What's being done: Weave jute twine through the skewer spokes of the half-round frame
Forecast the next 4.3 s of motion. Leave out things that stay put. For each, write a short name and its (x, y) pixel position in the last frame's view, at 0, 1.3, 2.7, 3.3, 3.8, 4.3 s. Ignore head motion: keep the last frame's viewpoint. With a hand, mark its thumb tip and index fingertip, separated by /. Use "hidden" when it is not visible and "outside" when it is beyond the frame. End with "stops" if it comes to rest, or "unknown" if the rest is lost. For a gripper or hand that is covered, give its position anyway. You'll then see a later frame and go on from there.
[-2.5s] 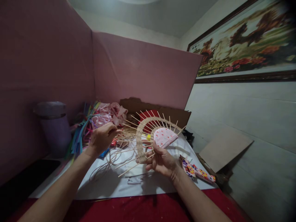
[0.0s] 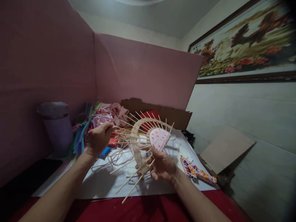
half-round skewer frame with pink dotted center: (148, 142) (145, 144) (143, 146) (142, 147) (141, 147) (144, 144)
loose strand of jute twine: (116, 154) (113, 157) (110, 157) (109, 157) (112, 157) (116, 155)
left hand: (116, 127)/(114, 129) (126, 132)/(124, 134) (111, 126)/(110, 128) (110, 124)/(108, 126) (121, 130)/(119, 132) (129, 138)/(127, 140)
right hand: (151, 146)/(139, 149) (149, 150)/(137, 154) (148, 152)/(136, 159) (151, 156)/(138, 164) (150, 157)/(138, 163) (152, 155)/(139, 160)

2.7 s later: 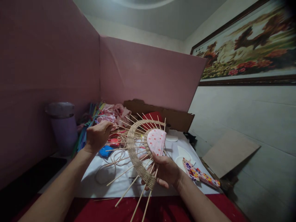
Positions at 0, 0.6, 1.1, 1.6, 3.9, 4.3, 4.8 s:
half-round skewer frame with pink dotted center: (146, 147) (145, 147) (144, 148) (147, 145) (135, 140) (125, 143) (126, 143)
loose strand of jute twine: (113, 157) (113, 157) (116, 157) (120, 155) (158, 145) (152, 147) (151, 148)
left hand: (115, 126)/(114, 128) (114, 124)/(112, 126) (124, 131)/(122, 132) (132, 139)/(131, 141) (125, 132)/(129, 129) (115, 136)/(120, 133) (116, 137)/(119, 135)
right hand: (151, 153)/(139, 159) (154, 157)/(141, 165) (153, 158)/(140, 164) (155, 156)/(143, 160) (158, 141)/(156, 142) (155, 142)/(154, 146) (153, 144)/(154, 149)

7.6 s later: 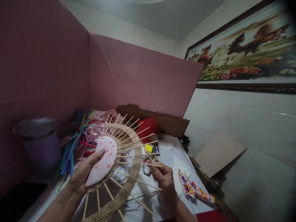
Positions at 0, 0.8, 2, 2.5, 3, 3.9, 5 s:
half-round skewer frame with pink dotted center: (118, 162) (119, 162) (118, 157) (114, 159) (114, 159) (111, 156) (113, 157)
loose strand of jute twine: (149, 169) (144, 168) (143, 173) (143, 175) (138, 179) (137, 179) (138, 182)
left hand: (106, 153)/(112, 152) (107, 154)/(112, 151) (106, 152)/(108, 149) (100, 151)/(107, 147) (101, 151)/(107, 148) (98, 150)/(101, 145) (100, 152)/(101, 147)
right hand: (152, 166)/(147, 165) (147, 173)/(143, 167) (147, 181)/(143, 174) (156, 173)/(147, 175) (141, 181)/(139, 177) (142, 180)/(136, 178) (142, 190)/(137, 181)

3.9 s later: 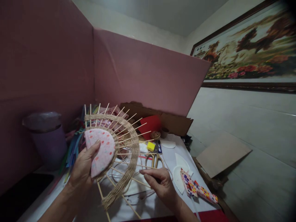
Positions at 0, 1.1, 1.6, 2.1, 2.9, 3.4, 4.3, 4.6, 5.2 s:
half-round skewer frame with pink dotted center: (114, 152) (116, 152) (114, 151) (113, 152) (115, 151) (113, 146) (111, 138) (113, 135) (114, 125)
loose strand of jute twine: (141, 175) (141, 178) (139, 181) (134, 185) (135, 186) (135, 181) (136, 180) (138, 179) (137, 171)
left hand: (102, 145)/(105, 141) (104, 147)/(105, 142) (101, 146)/(102, 142) (101, 147)/(106, 142) (106, 150)/(108, 142) (103, 146)/(104, 140) (104, 145)/(104, 138) (115, 151)/(112, 140) (118, 138)/(119, 129)
right hand: (145, 176)/(139, 174) (145, 186)/(141, 176) (144, 188)/(139, 183) (136, 190)/(132, 188) (133, 185)/(133, 198) (135, 181)/(134, 197) (140, 188)/(135, 184) (142, 183)/(138, 181) (147, 175)/(142, 173)

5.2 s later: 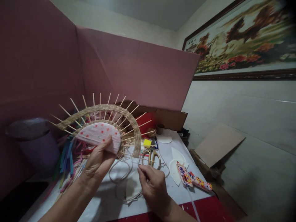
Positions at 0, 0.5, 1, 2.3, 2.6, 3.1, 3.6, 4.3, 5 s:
half-round skewer frame with pink dotted center: (105, 126) (112, 126) (118, 135) (128, 149) (130, 151) (123, 147) (125, 151) (122, 150) (121, 150)
loose strand of jute twine: (131, 169) (132, 166) (142, 174) (145, 181) (147, 180) (140, 170) (142, 173) (142, 169) (135, 174)
left hand: (111, 138)/(111, 130) (114, 136)/(116, 128) (117, 146)/(119, 139) (123, 156)/(125, 152) (124, 157)/(126, 155) (118, 153)/(119, 147) (117, 154)/(120, 149) (115, 152)/(118, 148) (116, 150)/(110, 147)
right hand: (141, 172)/(136, 171) (140, 166)/(138, 169) (143, 162)/(143, 170) (141, 174)/(141, 183) (138, 175)/(135, 181) (139, 169)/(137, 171) (140, 167)/(138, 169) (146, 167)/(140, 167) (144, 174)/(134, 168)

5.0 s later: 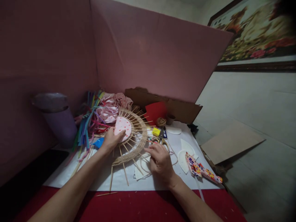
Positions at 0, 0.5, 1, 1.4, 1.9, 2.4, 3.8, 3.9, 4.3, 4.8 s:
loose strand of jute twine: (145, 155) (172, 164) stops
left hand: (126, 133)/(121, 129) (129, 157)/(126, 156) (128, 181)/(127, 166) (127, 181)/(127, 169) (127, 182)/(126, 171) (114, 165)/(117, 162) (122, 178)/(124, 169) (122, 178)/(125, 170) (117, 162)/(113, 153) (129, 152)/(129, 155)
right hand: (152, 157)/(143, 150) (137, 165)/(133, 158) (136, 167)/(133, 159) (136, 167)/(133, 161) (136, 167)/(132, 160) (136, 166)/(132, 161) (136, 167)/(132, 162) (136, 166)/(132, 162) (136, 166)/(132, 161) (141, 164)/(136, 156)

